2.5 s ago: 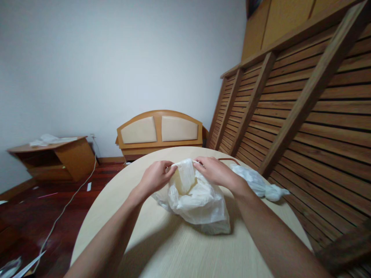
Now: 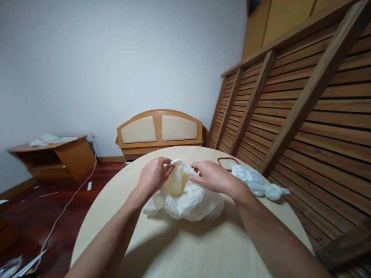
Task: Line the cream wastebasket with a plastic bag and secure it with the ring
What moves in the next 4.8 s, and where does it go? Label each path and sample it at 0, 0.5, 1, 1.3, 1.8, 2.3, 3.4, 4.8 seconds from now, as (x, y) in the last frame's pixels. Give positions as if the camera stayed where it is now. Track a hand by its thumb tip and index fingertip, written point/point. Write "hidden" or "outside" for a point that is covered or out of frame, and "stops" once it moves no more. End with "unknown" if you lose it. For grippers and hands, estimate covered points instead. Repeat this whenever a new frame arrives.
white plastic bag: (187, 196) (186, 197) (194, 200) (194, 201) (194, 203) (194, 202) (197, 201) (192, 197)
left hand: (173, 166)/(173, 167) (172, 168)/(170, 174) (176, 171)/(179, 170) (173, 172)/(178, 168) (181, 170)/(183, 166) (178, 169)/(177, 170) (175, 179)/(179, 161) (175, 168)/(175, 170)
right hand: (189, 177)/(188, 173) (192, 180)/(188, 169) (195, 169)/(186, 163) (198, 169)/(190, 168) (194, 170)/(187, 168) (196, 170)/(191, 164) (196, 166)/(194, 168) (191, 166)/(185, 160)

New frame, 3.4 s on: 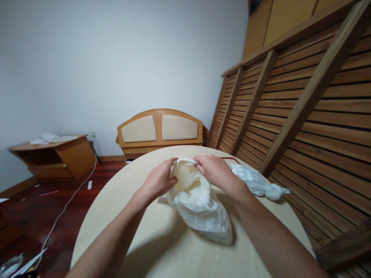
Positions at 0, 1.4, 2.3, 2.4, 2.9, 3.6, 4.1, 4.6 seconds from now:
white plastic bag: (197, 201) (192, 196) (185, 199) (185, 199) (185, 196) (178, 172) (179, 172) (185, 169)
cream wastebasket: (188, 185) (188, 185) (188, 185) (188, 185) (188, 185) (178, 167) (178, 167) (184, 169)
left hand: (175, 178)/(179, 160) (175, 168)/(175, 170) (174, 169)/(173, 171) (176, 169)/(175, 171) (174, 166)/(172, 168) (162, 159)/(161, 161) (162, 159)/(161, 161) (169, 161)/(167, 162)
right hand: (196, 165)/(194, 167) (191, 165)/(185, 159) (181, 186)/(182, 191) (183, 187)/(180, 189) (181, 181)/(183, 188) (176, 188)/(179, 193) (176, 186)/(175, 186) (177, 202)/(182, 187)

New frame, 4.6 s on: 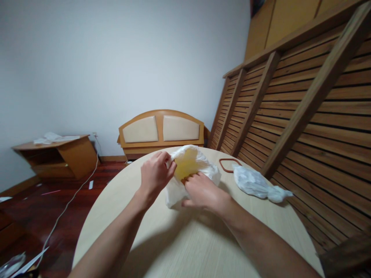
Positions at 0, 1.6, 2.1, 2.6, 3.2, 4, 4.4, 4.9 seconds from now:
white plastic bag: (187, 170) (187, 196) (189, 201) (188, 203) (187, 190) (195, 201) (193, 204) (191, 204)
cream wastebasket: (187, 170) (191, 176) (192, 184) (192, 184) (190, 185) (190, 192) (189, 193) (185, 193)
left hand: (171, 161)/(169, 163) (180, 169)/(179, 170) (183, 172)/(181, 174) (183, 173)/(181, 175) (174, 166)/(172, 169) (189, 177)/(186, 162) (179, 168)/(180, 165) (178, 167)/(180, 166)
right hand: (179, 203)/(184, 188) (183, 193)/(181, 191) (186, 183)/(183, 184) (188, 187)/(184, 188) (200, 164)/(199, 161) (197, 166)/(193, 166) (188, 170)/(188, 166) (188, 174)/(187, 166)

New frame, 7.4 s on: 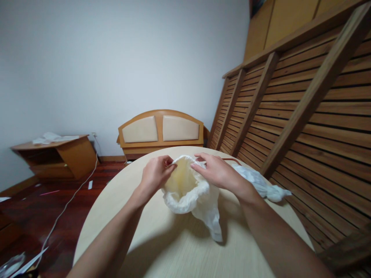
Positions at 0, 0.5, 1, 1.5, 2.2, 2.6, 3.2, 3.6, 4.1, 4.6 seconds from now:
white plastic bag: (194, 195) (194, 195) (197, 185) (197, 182) (197, 177) stops
cream wastebasket: (185, 185) (186, 185) (192, 177) stops
left hand: (175, 165)/(173, 167) (178, 166)/(175, 169) (174, 161)/(172, 166) (168, 190)/(168, 182) (169, 187)/(170, 187) (167, 185)/(167, 187) (163, 195)/(164, 197) (165, 188)/(166, 184) (161, 184)/(161, 185) (163, 189)/(163, 190)
right hand: (192, 164)/(193, 157) (198, 167)/(194, 164) (210, 160)/(206, 157) (207, 153)/(206, 151) (195, 214)/(193, 216) (199, 203)/(193, 202) (202, 197)/(198, 197) (208, 195)/(206, 199) (206, 212)/(206, 205) (211, 207)/(212, 207)

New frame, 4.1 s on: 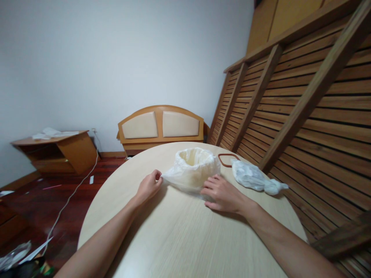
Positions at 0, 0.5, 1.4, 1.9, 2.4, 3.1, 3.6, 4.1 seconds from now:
white plastic bag: (193, 172) (195, 172) (197, 171) (197, 173) (195, 175) (196, 179) (195, 184) (193, 188)
cream wastebasket: (194, 171) (194, 171) (194, 171) (194, 171) (194, 171) (193, 169) (192, 175) (190, 180)
left hand: (161, 178)/(161, 179) (163, 182)/(164, 183) (174, 187)/(174, 177) (170, 181)/(171, 178) (176, 186)/(175, 182) (195, 176)/(175, 152) (186, 173)/(174, 148) (184, 177)/(183, 157)
right hand: (205, 204)/(205, 197) (210, 199)/(211, 199) (195, 207)/(191, 198) (194, 208)/(196, 207) (201, 186)/(198, 182) (195, 172)/(208, 150) (207, 167)/(208, 146) (194, 187)/(206, 154)

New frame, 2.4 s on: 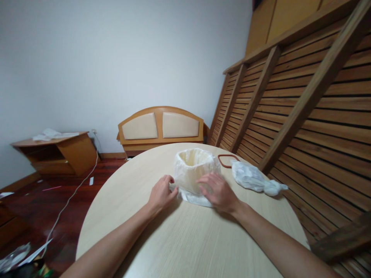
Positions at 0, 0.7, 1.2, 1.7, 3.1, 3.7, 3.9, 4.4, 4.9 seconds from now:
white plastic bag: (195, 176) (196, 180) (195, 185) (193, 190) (185, 186) (185, 186) (189, 188) (193, 189) (195, 190)
cream wastebasket: (194, 171) (193, 170) (191, 176) (190, 181) (185, 177) (187, 177) (189, 178) (192, 178) (194, 179)
left hand: (176, 187)/(174, 183) (194, 177)/(175, 153) (185, 174)/(173, 150) (183, 178)/(182, 158) (177, 177)/(179, 175) (186, 180)/(181, 177) (185, 182)/(182, 180) (187, 185)/(184, 183) (190, 186)/(188, 184)
right hand: (201, 187)/(197, 183) (194, 174)/(208, 151) (206, 169)/(207, 148) (193, 188)/(205, 155) (196, 188)/(203, 161) (194, 197)/(200, 164) (195, 191)/(205, 161) (209, 183)/(205, 158) (212, 164)/(202, 158)

